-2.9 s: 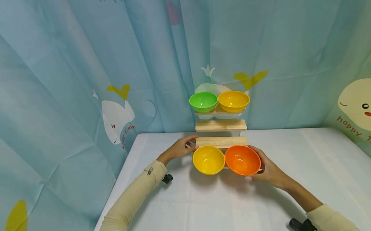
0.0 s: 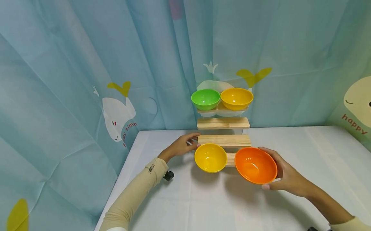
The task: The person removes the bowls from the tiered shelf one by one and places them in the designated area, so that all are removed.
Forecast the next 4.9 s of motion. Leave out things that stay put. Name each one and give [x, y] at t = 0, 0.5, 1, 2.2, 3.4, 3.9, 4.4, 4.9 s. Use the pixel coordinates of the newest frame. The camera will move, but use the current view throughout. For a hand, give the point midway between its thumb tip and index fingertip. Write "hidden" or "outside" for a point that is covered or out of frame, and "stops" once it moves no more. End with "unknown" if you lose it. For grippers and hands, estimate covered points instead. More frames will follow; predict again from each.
orange plastic bowl: [256, 166] [251, 175] [244, 184] [225, 197] [207, 204] [200, 203] [192, 202] [186, 201]
right hand: [268, 166] [263, 175] [256, 182] [237, 193] [219, 201] [212, 200] [204, 199] [198, 198]

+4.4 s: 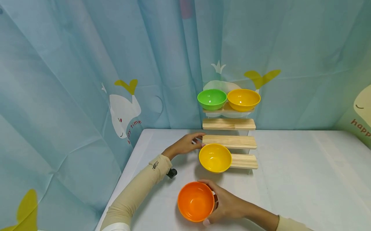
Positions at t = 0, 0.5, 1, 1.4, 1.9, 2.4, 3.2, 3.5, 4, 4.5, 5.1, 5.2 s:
orange plastic bowl: [196, 201] [190, 200] [185, 198] [182, 198] stops
right hand: [208, 199] [202, 198] [196, 196] [193, 196] [192, 195] [192, 195] [198, 193] [206, 196] [227, 199] [244, 190] [250, 168] [249, 164]

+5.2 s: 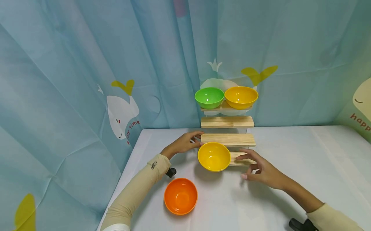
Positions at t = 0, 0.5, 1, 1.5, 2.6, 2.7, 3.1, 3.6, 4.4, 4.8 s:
yellow plastic bowl: [214, 157] [214, 157] [214, 157] [215, 157] [214, 157] [214, 157] [216, 158] [219, 158] [223, 162] [225, 166]
right hand: [247, 162] [238, 157] [231, 155] [226, 155] [223, 157] [223, 157] [224, 157] [228, 158] [233, 161] [235, 165]

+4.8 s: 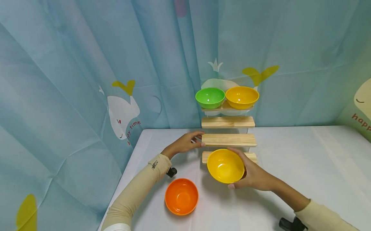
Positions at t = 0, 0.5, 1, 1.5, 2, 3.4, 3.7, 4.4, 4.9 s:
yellow plastic bowl: [225, 166] [227, 170] [227, 176] [226, 183] [224, 188] [218, 198] stops
right hand: [236, 165] [237, 169] [237, 175] [236, 181] [234, 185] [227, 195] [228, 195] stops

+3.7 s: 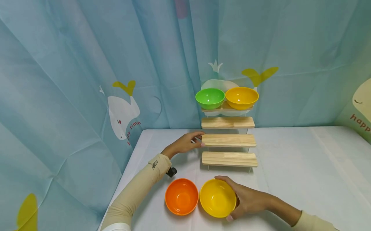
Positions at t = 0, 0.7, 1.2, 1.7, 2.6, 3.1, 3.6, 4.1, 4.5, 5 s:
right hand: [228, 195] [229, 196] [229, 197] [230, 197] [239, 186] [250, 162] [263, 135] [272, 108] [270, 96] [263, 92]

